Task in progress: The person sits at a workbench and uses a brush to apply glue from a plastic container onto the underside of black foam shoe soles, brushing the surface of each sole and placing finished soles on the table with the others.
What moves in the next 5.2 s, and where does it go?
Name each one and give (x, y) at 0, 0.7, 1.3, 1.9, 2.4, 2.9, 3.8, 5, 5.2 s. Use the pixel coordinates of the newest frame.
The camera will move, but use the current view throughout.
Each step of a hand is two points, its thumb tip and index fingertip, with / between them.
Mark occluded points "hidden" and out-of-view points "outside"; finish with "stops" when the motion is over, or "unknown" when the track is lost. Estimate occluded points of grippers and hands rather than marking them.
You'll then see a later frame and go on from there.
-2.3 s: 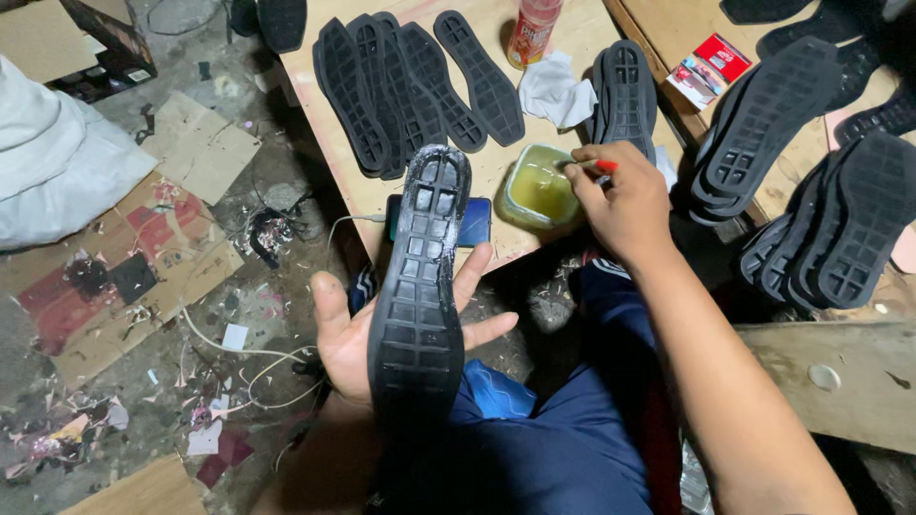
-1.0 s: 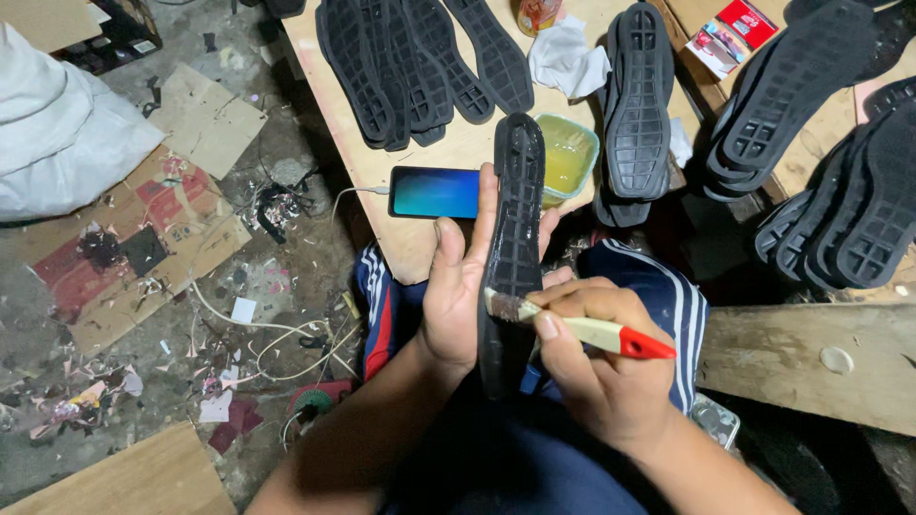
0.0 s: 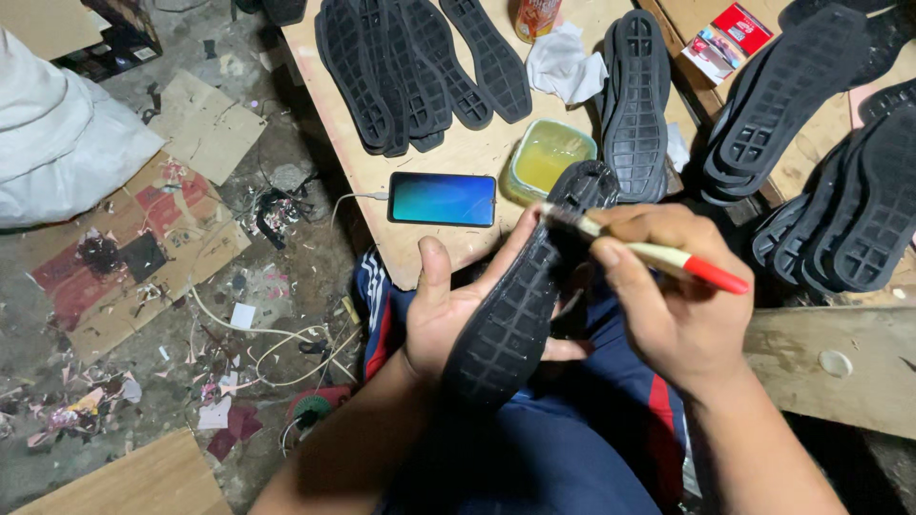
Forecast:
paintbrush with cream and red handle: (644, 249) (653, 230) (520, 425) (641, 224) (662, 213) (573, 159) (575, 287) (550, 381) (573, 356)
black foam shoe sole: (527, 289) (509, 301) (500, 256) (479, 313) (455, 318) (435, 336) (484, 305) (522, 242) (539, 241)
left hand: (419, 230)/(547, 210) (420, 241)/(541, 223) (422, 188)/(504, 158) (408, 283)/(510, 236) (362, 291)/(485, 250) (357, 297)/(473, 275) (420, 277)/(509, 233) (437, 199)/(549, 199) (458, 190)/(568, 194)
right hand: (598, 266)/(616, 244) (604, 238)/(619, 218) (514, 419)/(488, 374) (607, 228)/(619, 216) (639, 199)/(651, 191) (555, 179)/(563, 161) (561, 290)/(567, 266) (522, 362)/(532, 342) (533, 345)/(545, 330)

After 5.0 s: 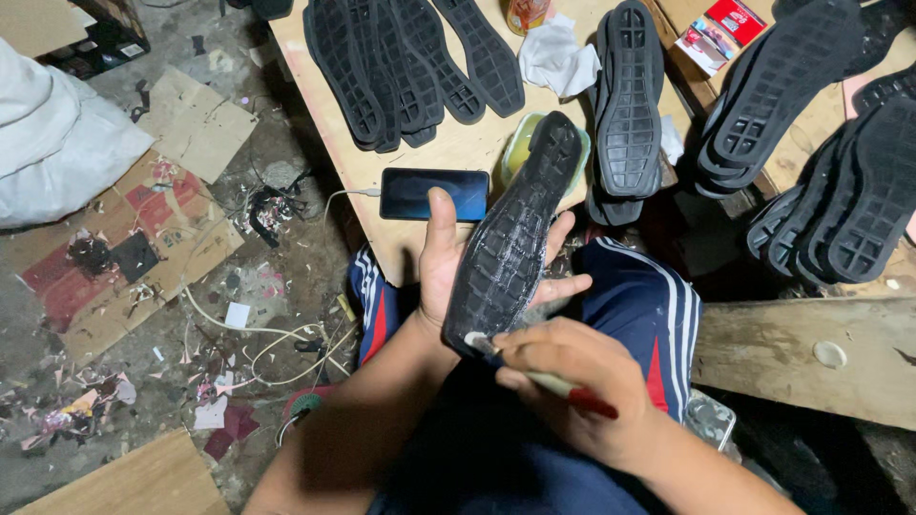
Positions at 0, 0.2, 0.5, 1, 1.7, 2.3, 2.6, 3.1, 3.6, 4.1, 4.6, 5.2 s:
paintbrush with cream and red handle: (544, 378) (567, 353) (661, 237) (554, 373) (563, 340) (606, 162) (569, 152) (611, 196) (653, 274) (586, 354) (536, 387) (640, 345)
black foam shoe sole: (515, 237) (532, 237) (548, 252) (521, 206) (546, 208) (446, 201) (423, 219) (449, 208) (466, 194) (465, 193) (466, 184) (462, 252)
left hand: (428, 195)/(542, 194) (450, 186)/(561, 189) (459, 202)/(567, 192) (422, 163)/(533, 130) (455, 163)/(549, 138) (337, 181)/(439, 119) (311, 206)/(411, 141) (348, 185)/(439, 127) (365, 174)/(448, 107) (372, 170)/(445, 104) (371, 166)/(450, 105) (349, 198)/(493, 158)
right hand: (515, 359)/(525, 339) (527, 342)/(538, 326) (594, 252)/(606, 235) (531, 357)/(530, 331) (535, 355)/(531, 326) (579, 173)/(587, 163) (549, 172)/(559, 155) (610, 195)/(595, 201) (615, 289)/(623, 265) (542, 339)/(558, 317) (507, 393)/(515, 365) (577, 335)/(591, 296)

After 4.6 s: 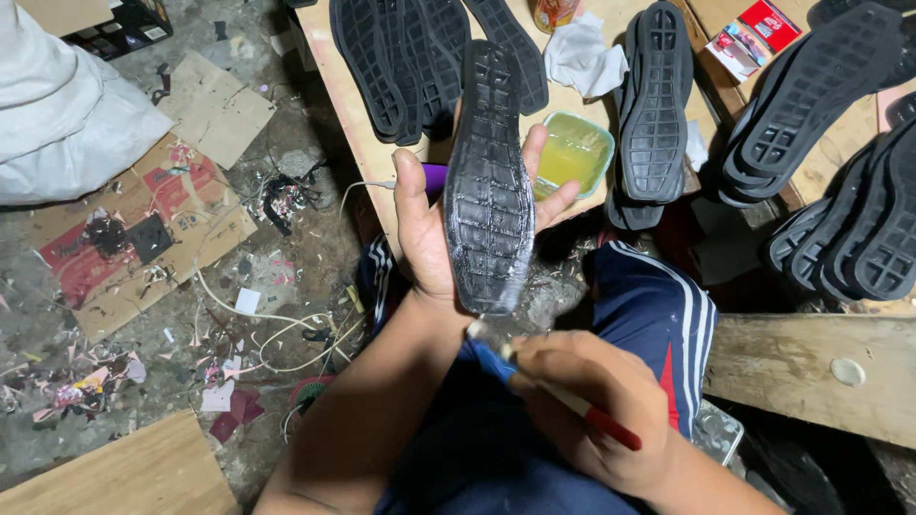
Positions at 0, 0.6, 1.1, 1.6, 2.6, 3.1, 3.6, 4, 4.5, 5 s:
paintbrush with cream and red handle: (554, 388) (665, 351) (607, 416) (654, 316) (681, 263) (661, 258) (690, 269) (660, 285) (596, 333) (607, 350)
black foam shoe sole: (490, 180) (485, 250) (495, 267) (499, 291) (490, 323) (476, 335) (467, 314) (486, 299) (469, 256) (491, 202)
left hand: (396, 158)/(478, 99) (375, 189)/(521, 155) (399, 205)/(520, 180) (406, 227)/(537, 206) (420, 251)/(546, 239) (403, 262)/(532, 245) (380, 259)/(511, 235) (415, 237)/(534, 223) (381, 197)/(490, 152) (397, 172)/(460, 97)
right hand: (524, 392)/(534, 365) (598, 338)/(616, 299) (541, 381)/(560, 354) (605, 303)/(621, 277) (631, 249)/(645, 232) (612, 267)/(621, 246) (630, 268)/(641, 250) (607, 283)/(616, 265) (580, 326)/(561, 342) (617, 322)/(584, 359)

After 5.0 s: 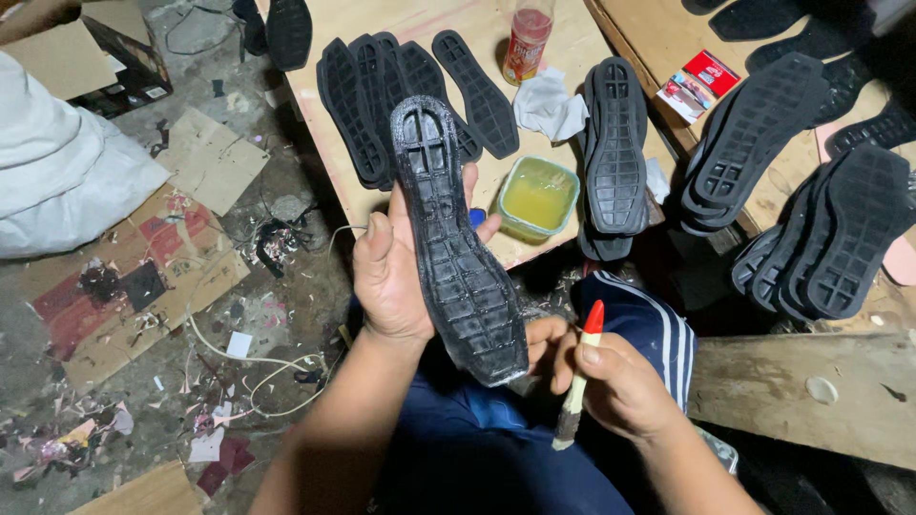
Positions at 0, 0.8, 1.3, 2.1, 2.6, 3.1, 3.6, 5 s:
paintbrush with cream and red handle: (580, 376) (631, 332) (686, 313) hidden hidden hidden (618, 324) (691, 387)
black foam shoe sole: (454, 243) (474, 290) (480, 283) outside outside outside outside outside
black foam shoe sole: (857, 230) (857, 230) (857, 230) (857, 230) (857, 230) (857, 230) (857, 230) (691, 303)
left hand: (370, 219)/(428, 149) (377, 273)/(389, 252) (400, 354)/(435, 310) outside outside outside (385, 173)/(376, 150) (472, 323)/(575, 262)
right hand: (586, 349)/(560, 387) (650, 296)/(620, 334) (700, 285)/(667, 316) (632, 273)/(596, 281) (616, 267)/(582, 264) unknown

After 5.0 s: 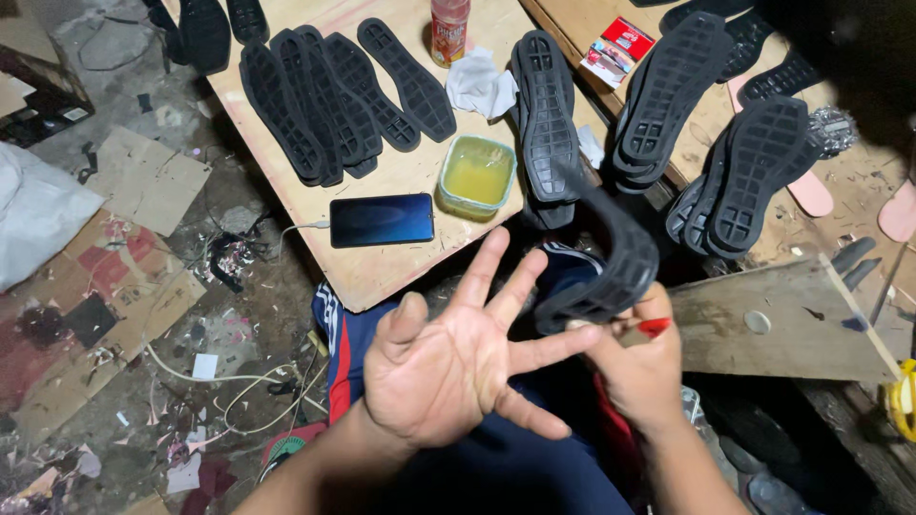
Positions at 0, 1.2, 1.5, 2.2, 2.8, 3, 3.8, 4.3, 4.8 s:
paintbrush with cream and red handle: (634, 335) (573, 352) (583, 354) (530, 384) (577, 332) (556, 312) (552, 270) (541, 316) (540, 299)
black foam shoe sole: (627, 257) (552, 229) (521, 251) (443, 340) (472, 411) (483, 436) (443, 413) (430, 395) (397, 378)
left hand: (404, 297)/(504, 228) (331, 240)/(425, 196) (223, 255)/(268, 177) (330, 308)/(360, 234) (479, 432)/(472, 407) (476, 464)/(456, 436) (466, 442)/(460, 431) (478, 404)/(490, 392) (475, 389)/(501, 372)
right hand: (595, 327)/(618, 288) (533, 350)/(530, 325) (540, 352)/(533, 322) (543, 390)/(487, 348) (514, 339)/(497, 302) (511, 327)/(486, 281) (505, 286)/(519, 291) (507, 331)/(484, 290) (496, 311)/(497, 324)

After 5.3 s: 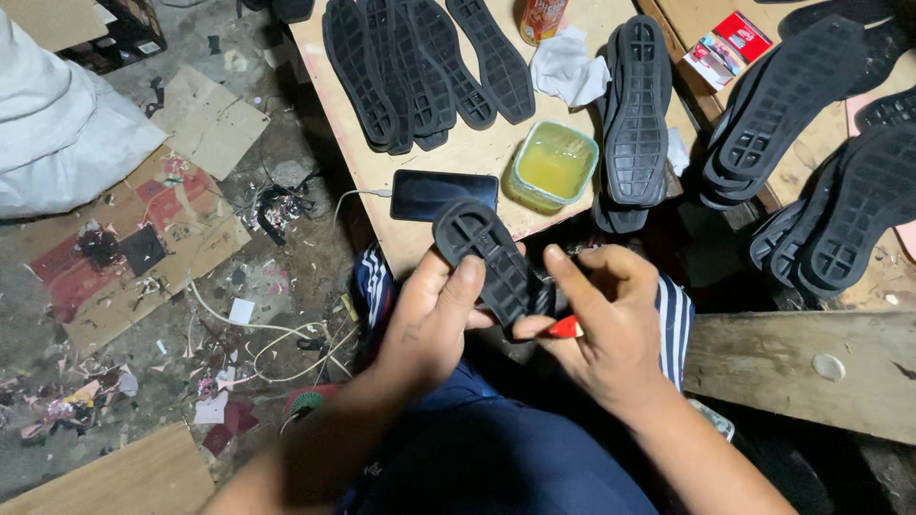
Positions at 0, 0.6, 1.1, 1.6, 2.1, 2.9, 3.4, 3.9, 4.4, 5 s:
paintbrush with cream and red handle: (572, 328) (582, 285) (657, 191) (583, 154) (622, 170) (630, 252) (636, 263) (623, 163) (586, 148) (661, 269)
black foam shoe sole: (512, 293) (526, 329) (346, 306) (374, 381) (418, 343) (491, 328) (483, 335) (423, 315) (419, 320) (462, 325)
left hand: (476, 266)/(500, 238) (508, 302)/(537, 287) (313, 235)/(398, 233) (366, 294)/(415, 287) (404, 288)/(448, 267) (485, 323)/(512, 234) (473, 327)/(509, 248) (397, 282)/(450, 244) (381, 323)/(450, 252) (425, 342)/(492, 244)
right hand: (519, 325)/(560, 243) (531, 335)/(594, 202) (656, 165)/(626, 169) (564, 172)/(571, 158) (609, 162)/(601, 157) (627, 256)/(619, 245) (605, 277)/(610, 262) (595, 178)/(598, 167) (569, 161)/(577, 148) (620, 263)/(632, 245)

